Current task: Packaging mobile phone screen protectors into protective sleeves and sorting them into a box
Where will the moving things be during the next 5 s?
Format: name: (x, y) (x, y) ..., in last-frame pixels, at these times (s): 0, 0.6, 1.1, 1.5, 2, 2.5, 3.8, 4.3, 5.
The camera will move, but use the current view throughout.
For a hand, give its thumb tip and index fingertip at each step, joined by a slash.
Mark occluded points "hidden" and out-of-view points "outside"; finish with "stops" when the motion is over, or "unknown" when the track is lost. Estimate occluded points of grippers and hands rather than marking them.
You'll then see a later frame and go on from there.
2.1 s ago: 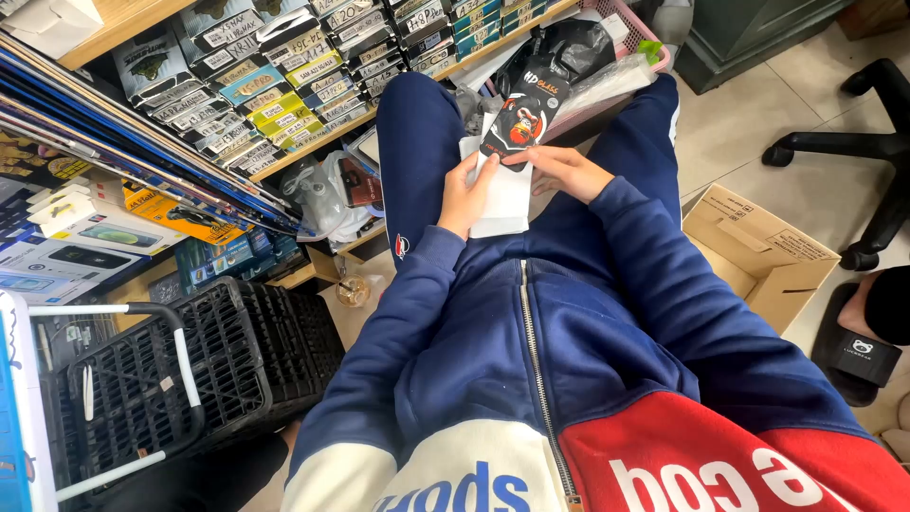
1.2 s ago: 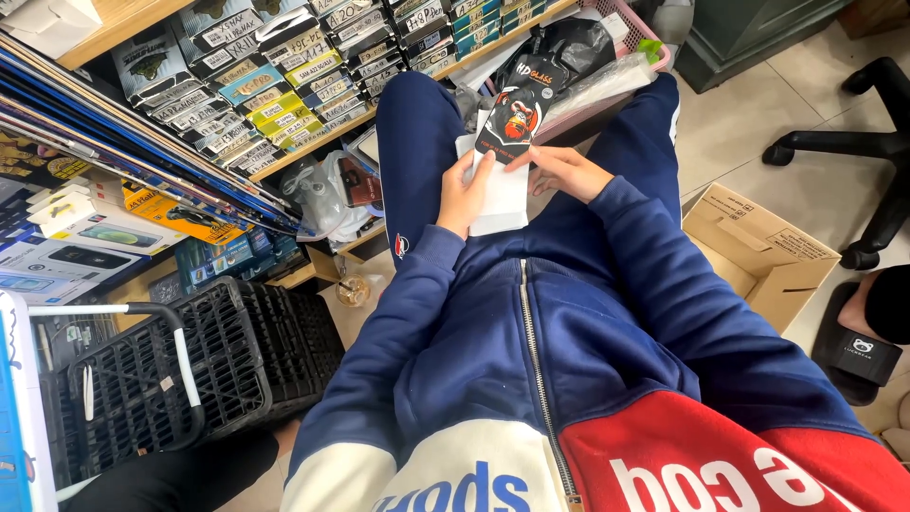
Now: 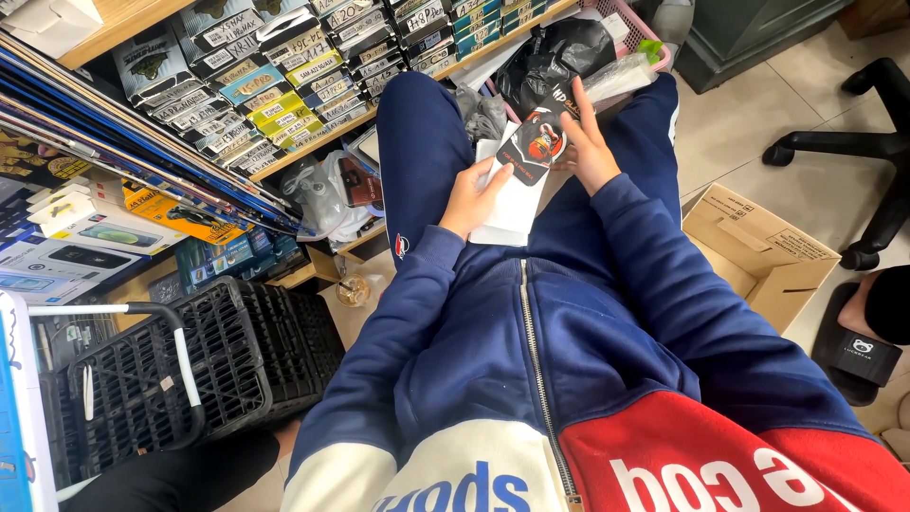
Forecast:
black HD Glass screen protector: (542, 139) (541, 140) (540, 130) (535, 129) (541, 132) (531, 121) (528, 124) (525, 119) (537, 129)
left hand: (521, 167)/(522, 164) (511, 166)/(519, 172) (509, 169)/(509, 165) (513, 163)/(512, 159) (506, 162)/(514, 170) (506, 161)/(507, 159) (499, 159)/(507, 165) (501, 156)/(502, 153) (509, 163)/(510, 159)
right hand: (558, 116)/(571, 80) (561, 115)/(559, 86) (521, 161)/(503, 147) (530, 139)/(527, 108) (568, 114)/(575, 81) (529, 141)/(515, 131) (558, 121)/(571, 87) (527, 160)/(513, 164) (518, 168)/(500, 153)

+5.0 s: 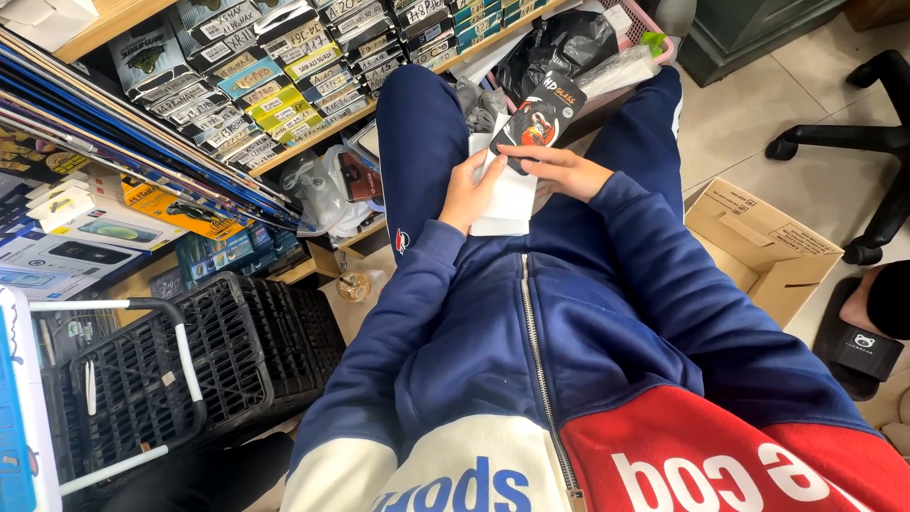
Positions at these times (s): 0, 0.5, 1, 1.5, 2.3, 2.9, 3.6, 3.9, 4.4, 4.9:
black HD Glass screen protector: (537, 122) (539, 131) (542, 132) (538, 123) (528, 116) (514, 107) (530, 119) (532, 125) (542, 125) (540, 123)
right hand: (518, 162)/(501, 147) (545, 123)/(542, 93) (546, 119)/(546, 92) (520, 156)/(503, 140) (537, 128)/(529, 108) (518, 168)/(501, 161) (521, 152)/(508, 123) (536, 127)/(528, 102) (516, 171)/(498, 149) (560, 112)/(562, 113)

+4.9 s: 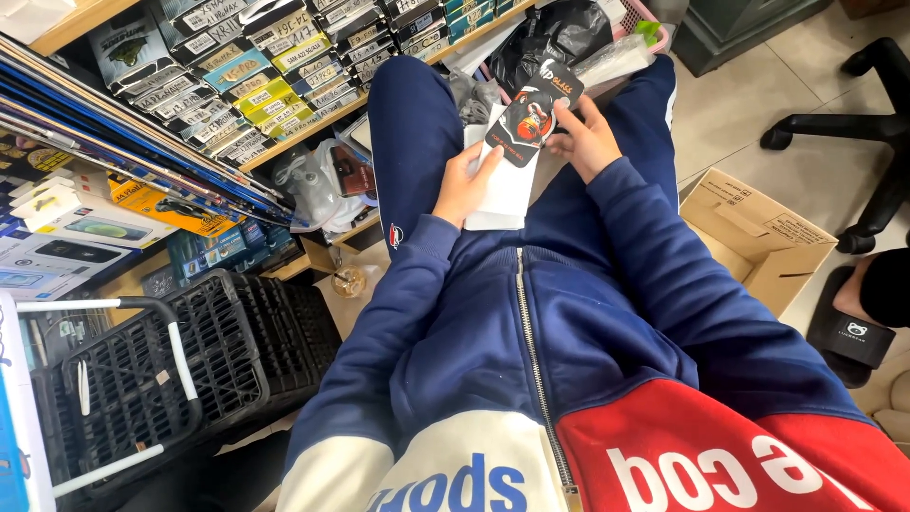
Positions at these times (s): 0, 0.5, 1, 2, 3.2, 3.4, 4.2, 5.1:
black HD Glass screen protector: (533, 114) (526, 128) (563, 88) (537, 107) (519, 137) hidden hidden hidden
white protective sleeve: (503, 188) (510, 196) (508, 189) (507, 193) (496, 195) (493, 196) (744, 150) (681, 320)
stack of white sleeves: (496, 182) (487, 182) (490, 178) (491, 178) (479, 189) (479, 182) (492, 184) (489, 185)
left hand: (500, 149)/(510, 152) (489, 140)/(506, 159) (501, 151)/(498, 173) (499, 150)/(503, 169) (489, 153)/(491, 150) (484, 153)/(485, 149) (499, 159)/(507, 159) (495, 159)/(500, 159)
right hand: (554, 103)/(556, 104) (542, 117)/(530, 108) (580, 87)/(575, 91) (557, 98)/(578, 56) (532, 125)/(526, 124) (519, 139)/(518, 141) (800, 164)/(795, 157) (711, 268)/(713, 266)

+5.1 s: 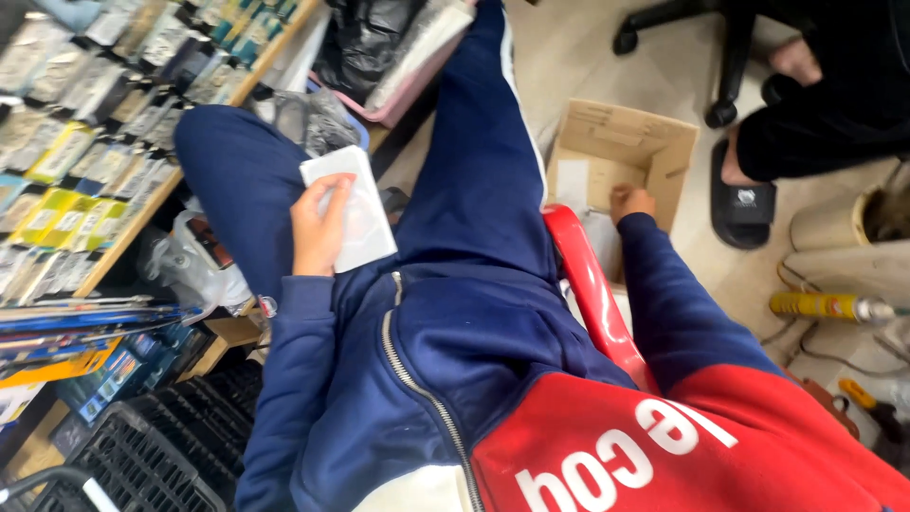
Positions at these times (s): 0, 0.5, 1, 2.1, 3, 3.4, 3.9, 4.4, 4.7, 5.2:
stack of white sleeves: (351, 209) (351, 204) (351, 205) (359, 185) (366, 192) (367, 191) (358, 189) (355, 190) (357, 203) (350, 195)
black HD Glass screen protector: hidden hidden hidden hidden hidden hidden (370, 97) (414, 62) (368, 120) (348, 122)
left hand: (344, 182)/(351, 178) (348, 175)/(353, 168) (349, 173)/(354, 163) (347, 168)/(344, 161) (365, 177)/(360, 174) (366, 178)/(360, 175) (355, 174)/(351, 173) (341, 176)/(352, 176) (348, 167)/(354, 165) (335, 165)/(342, 161)

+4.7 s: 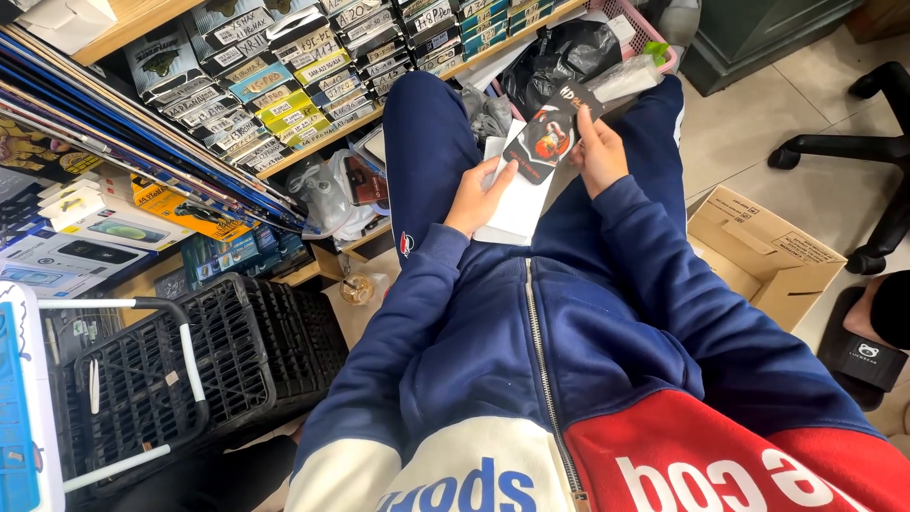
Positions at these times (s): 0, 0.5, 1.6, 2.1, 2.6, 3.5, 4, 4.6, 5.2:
stack of white sleeves: (513, 195) (505, 188) (506, 194) (507, 172) (499, 135) (525, 156) (503, 204) (514, 205) (502, 202)
black HD Glass screen protector: (552, 134) (538, 128) (542, 119) (549, 103) (550, 80) (558, 87) (523, 120) (543, 135) (525, 129)
left hand: (525, 163)/(525, 164) (509, 158)/(511, 158) (503, 168)/(507, 167) (508, 148)/(513, 148) (503, 112)/(508, 121) (520, 127)/(521, 140) (489, 176)/(491, 182) (510, 170)/(517, 169) (499, 168)/(502, 163)
right hand: (584, 107)/(576, 133) (534, 144)/(519, 127) (553, 99)/(546, 74) (523, 144)/(504, 130) (561, 76)/(573, 43) (570, 102)/(560, 72) (533, 136)/(509, 146) (564, 142)/(561, 114) (556, 129)/(539, 128)

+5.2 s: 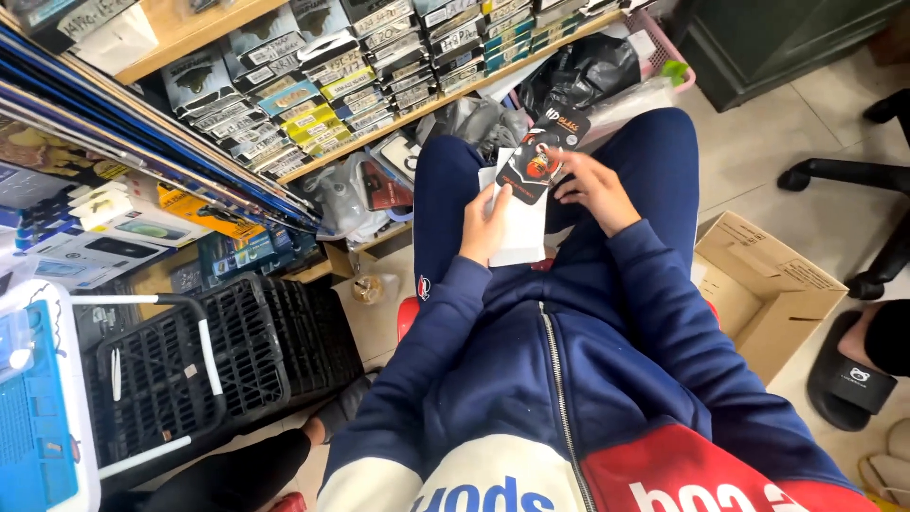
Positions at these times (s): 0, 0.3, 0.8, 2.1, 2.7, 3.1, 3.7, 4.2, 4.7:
black HD Glass screen protector: (542, 152) (558, 166) (556, 172) (561, 172) (557, 172) (540, 159) (558, 170) (539, 155) (557, 175)
left hand: (515, 187)/(518, 182) (526, 195)/(530, 190) (526, 197)/(530, 195) (529, 199)/(532, 196) (527, 196)/(530, 192) (513, 188)/(516, 183) (528, 194)/(530, 189) (513, 189)/(516, 185) (527, 198)/(531, 197)
right hand: (572, 155)/(555, 152) (592, 152)/(601, 123) (563, 171)/(552, 156) (569, 169)/(571, 142) (576, 163)/(575, 140) (543, 204)/(527, 189) (583, 159)/(595, 128) (542, 206)/(524, 203) (567, 172)/(572, 143)

